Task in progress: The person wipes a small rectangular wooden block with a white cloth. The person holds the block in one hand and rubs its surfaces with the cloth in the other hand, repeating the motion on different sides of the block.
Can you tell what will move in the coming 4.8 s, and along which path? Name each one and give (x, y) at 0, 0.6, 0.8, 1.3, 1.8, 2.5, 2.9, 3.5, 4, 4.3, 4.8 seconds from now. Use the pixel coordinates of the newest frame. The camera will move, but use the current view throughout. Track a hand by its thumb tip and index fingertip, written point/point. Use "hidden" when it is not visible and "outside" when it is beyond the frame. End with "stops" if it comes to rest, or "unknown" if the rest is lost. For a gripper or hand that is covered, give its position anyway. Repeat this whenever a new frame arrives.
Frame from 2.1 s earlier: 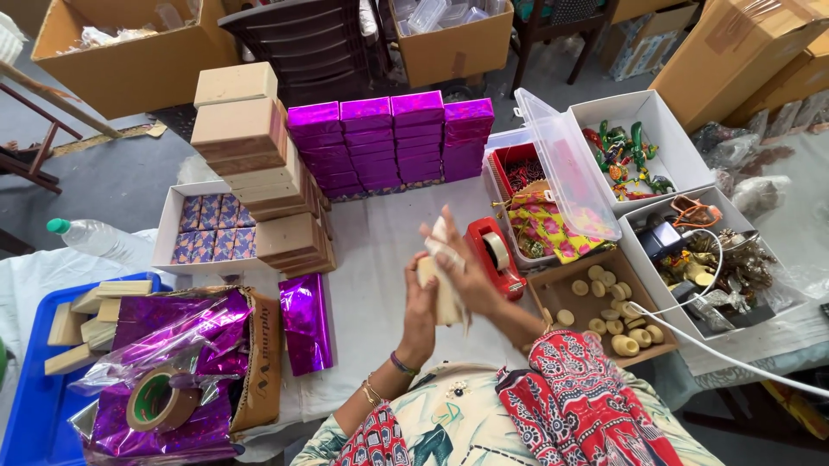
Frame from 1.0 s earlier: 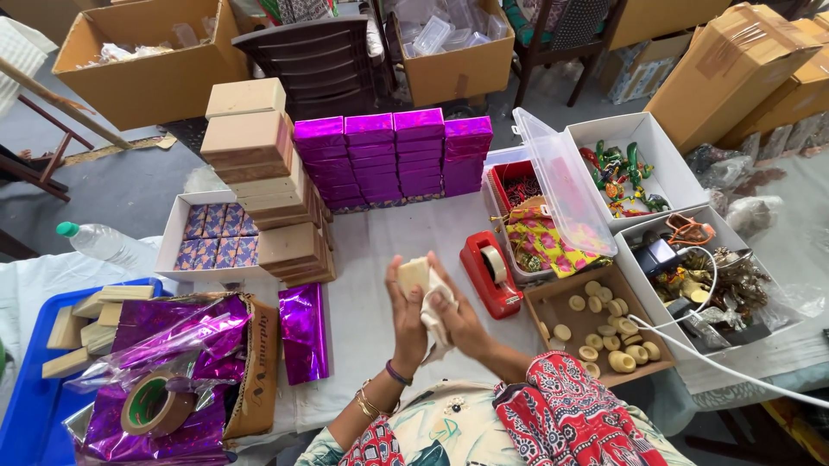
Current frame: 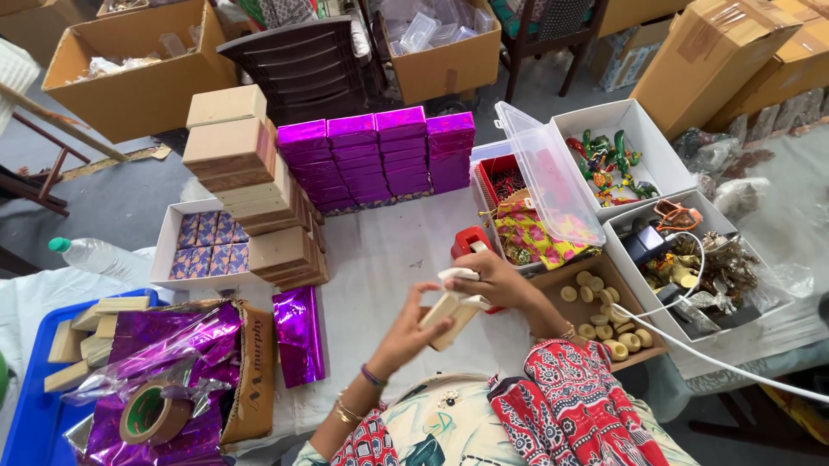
small pale wooden block: (449, 318) (431, 261) (427, 260) (426, 284) (420, 271) (381, 260) (383, 260) (385, 260) (383, 269) stops
white cloth: (464, 283) (441, 289) (436, 298) (442, 301) (436, 308) (391, 296) (387, 298) (391, 298) (385, 304) (382, 297) (385, 287)
left hand: (447, 315)/(435, 285) (409, 270)/(421, 252) (413, 279)/(415, 256) (420, 294)/(424, 272) (409, 285)/(415, 265) (377, 273)/(380, 252) (378, 277)/(383, 256) (386, 287)/(378, 262) (387, 296)/(384, 273) (380, 293)/(382, 269) (378, 287)/(383, 266)
right hand: (448, 284)/(456, 286) (444, 309)/(437, 285) (433, 317)/(418, 294) (446, 287)/(434, 263) (444, 291)/(438, 260) (391, 292)/(374, 266) (394, 273)/(403, 240) (385, 271)/(402, 232) (379, 282)/(390, 235) (379, 279)/(390, 240) (383, 270)/(394, 237)

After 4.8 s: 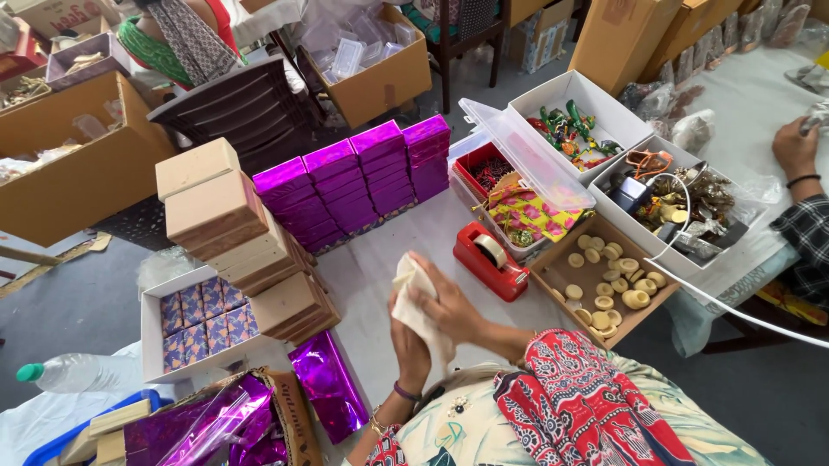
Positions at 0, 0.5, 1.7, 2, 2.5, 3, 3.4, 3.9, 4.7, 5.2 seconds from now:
small pale wooden block: (407, 287) (399, 276) (377, 286) (391, 288) (389, 287) (387, 286) (386, 285) (415, 302) (405, 295) (390, 291)
white cloth: (418, 306) (414, 300) (395, 280) (400, 265) (401, 268) (406, 268) (411, 285) (437, 283) (427, 270) (397, 263)
left hand: (408, 309)/(402, 287) (403, 301)/(392, 280) (377, 297)/(368, 277) (400, 296)/(383, 277) (406, 292)/(392, 273) (414, 295)/(402, 273) (386, 295)/(369, 285) (422, 305)/(411, 283) (401, 287)/(408, 276) (384, 290)/(368, 265)
right hand: (413, 289)/(411, 254) (412, 279)/(407, 252) (402, 312)/(388, 280) (410, 281)/(404, 250) (414, 273)/(405, 251) (418, 262)/(409, 247) (409, 284)/(402, 265) (422, 261)/(421, 274) (424, 289)/(426, 256) (427, 290)/(418, 279)

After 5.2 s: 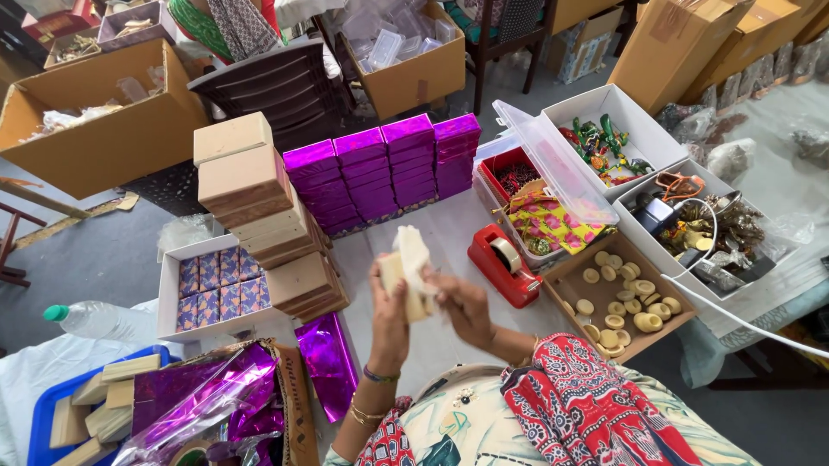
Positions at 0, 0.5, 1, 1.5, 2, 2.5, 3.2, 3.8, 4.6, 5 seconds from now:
small pale wooden block: (404, 285) (396, 279) (390, 275) (387, 274) (404, 279) (429, 311) (402, 292) (419, 302) (419, 312) (430, 306)
white cloth: (414, 258) (415, 299) (417, 302) (411, 302) (423, 282) (421, 280) (435, 287) (446, 281) (420, 293) (424, 282)
left hand: (399, 283)/(385, 256) (380, 282)/(385, 257) (381, 287)/(373, 261) (367, 292)/(368, 259) (390, 292)/(395, 263) (404, 297)/(409, 270) (402, 291)/(380, 280) (410, 300)/(411, 291) (406, 299)/(408, 274) (411, 294)/(410, 267)
right hand: (440, 289)/(432, 276) (413, 324)/(414, 316) (408, 310)/(410, 258) (404, 309)/(405, 261) (414, 293)/(417, 250) (418, 277)/(419, 270) (429, 299)/(427, 267) (447, 296)/(435, 274) (418, 300)/(415, 256) (421, 287)/(415, 250)

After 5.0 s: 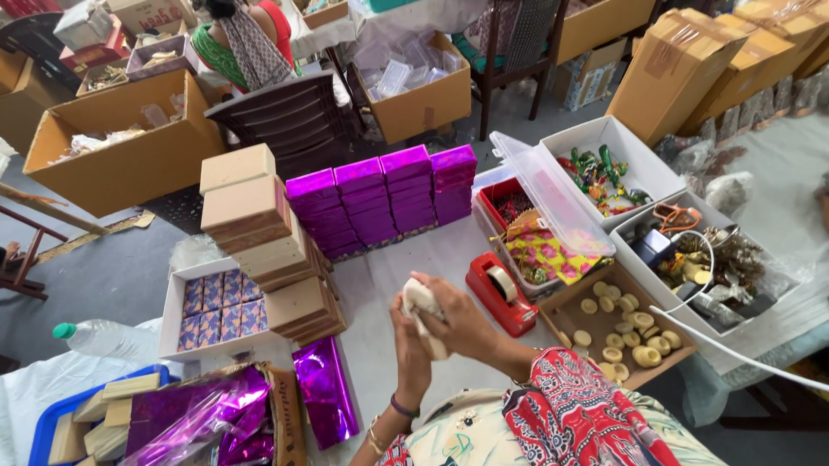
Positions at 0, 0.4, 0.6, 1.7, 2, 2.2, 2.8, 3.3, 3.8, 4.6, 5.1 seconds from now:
small pale wooden block: (427, 329) (452, 329) (453, 326) (487, 354) hidden hidden hidden hidden hidden (476, 337) (481, 337)
white cloth: (421, 306) (442, 294) (460, 295) (502, 331) (484, 339) (478, 329) (476, 321) (469, 307) (469, 319) (480, 312) (469, 296)
left hand: (408, 317)/(409, 290) (465, 320)/(451, 299) (461, 328)/(447, 299) (505, 359)/(491, 334) (502, 353)/(489, 332) (500, 353)/(490, 329) (494, 341)/(483, 318) (483, 335)/(471, 319) (489, 338)/(479, 324) (490, 345)/(474, 323) (455, 315)/(454, 293)
right hand: (418, 310)/(413, 273) (443, 299)/(436, 286) (450, 310)/(447, 272) (490, 331)/(469, 307) (478, 340)/(460, 315) (479, 333)/(464, 307) (468, 312)/(452, 294) (462, 297)/(450, 277) (462, 326)/(445, 305) (474, 314)/(458, 296) (469, 309)/(452, 279)

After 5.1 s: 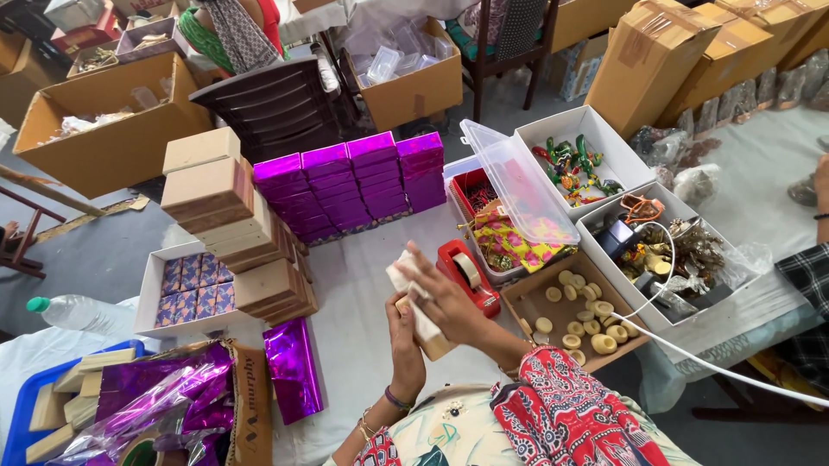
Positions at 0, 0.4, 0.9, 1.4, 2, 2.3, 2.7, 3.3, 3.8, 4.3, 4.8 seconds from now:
small pale wooden block: (425, 329) (405, 315) (417, 328) (424, 329) (412, 289) (428, 310) (383, 286) (381, 292) (418, 301) (436, 317) (376, 289)
white cloth: (412, 289) (404, 291) (406, 290) (405, 285) (436, 287) (435, 281) (413, 294) (394, 301) (457, 291) (437, 279) (388, 278)
left hand: (399, 307)/(403, 286) (388, 301)/(392, 287) (394, 302)/(401, 294) (401, 302)/(406, 294) (404, 294)/(381, 282) (437, 315)/(422, 292) (372, 294)/(352, 264) (375, 297)/(360, 272) (414, 308)/(389, 280) (439, 324)/(416, 289) (381, 296)/(362, 273)
right hand: (412, 302)/(396, 272) (410, 310)/(396, 265) (403, 291)/(397, 258) (403, 284)/(394, 257) (444, 261)/(429, 261) (428, 270)/(431, 283) (413, 317)/(411, 277) (410, 333)/(395, 293) (476, 282)/(459, 275) (451, 292)/(455, 261) (393, 285)/(396, 266)

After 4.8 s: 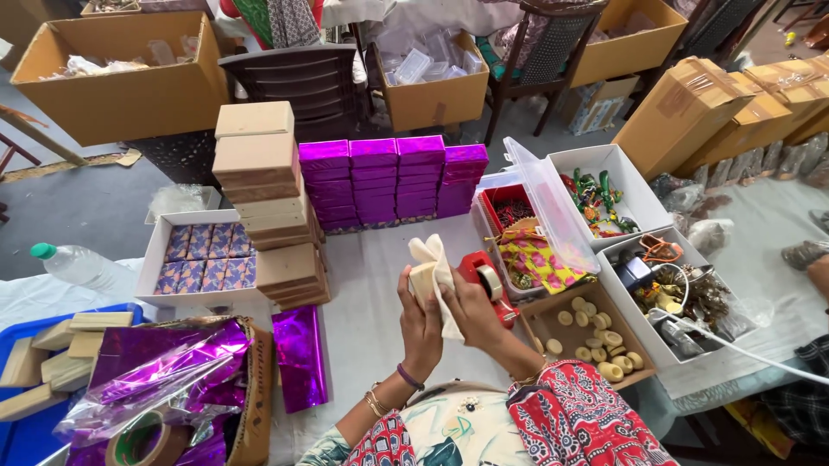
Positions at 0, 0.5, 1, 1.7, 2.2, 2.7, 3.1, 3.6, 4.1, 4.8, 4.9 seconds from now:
small pale wooden block: (424, 285) (382, 290) (390, 293) (416, 317) (402, 295) (401, 275) (407, 276) (424, 280) (427, 299) stops
white cloth: (435, 276) (454, 304) (425, 296) (400, 278) (394, 268) (408, 299) (415, 292) (423, 300) (412, 297) (413, 318) (413, 333)
left hand: (430, 293)/(408, 267) (377, 287)/(363, 266) (379, 291)/(368, 264) (408, 303)/(410, 285) (388, 290)/(384, 270) (381, 287)/(383, 257) (394, 289)/(391, 259) (407, 285)/(410, 260) (413, 293)/(422, 273) (413, 297)/(428, 279) (411, 302)/(423, 281)
right hand: (443, 283)/(443, 265) (465, 302)/(451, 298) (434, 293)/(420, 275) (411, 298)/(407, 284) (411, 301)/(405, 285) (422, 310)/(408, 293) (424, 317)/(414, 298) (431, 309)/(427, 299) (429, 308)/(425, 311) (434, 322)/(418, 313) (428, 329)/(416, 324)

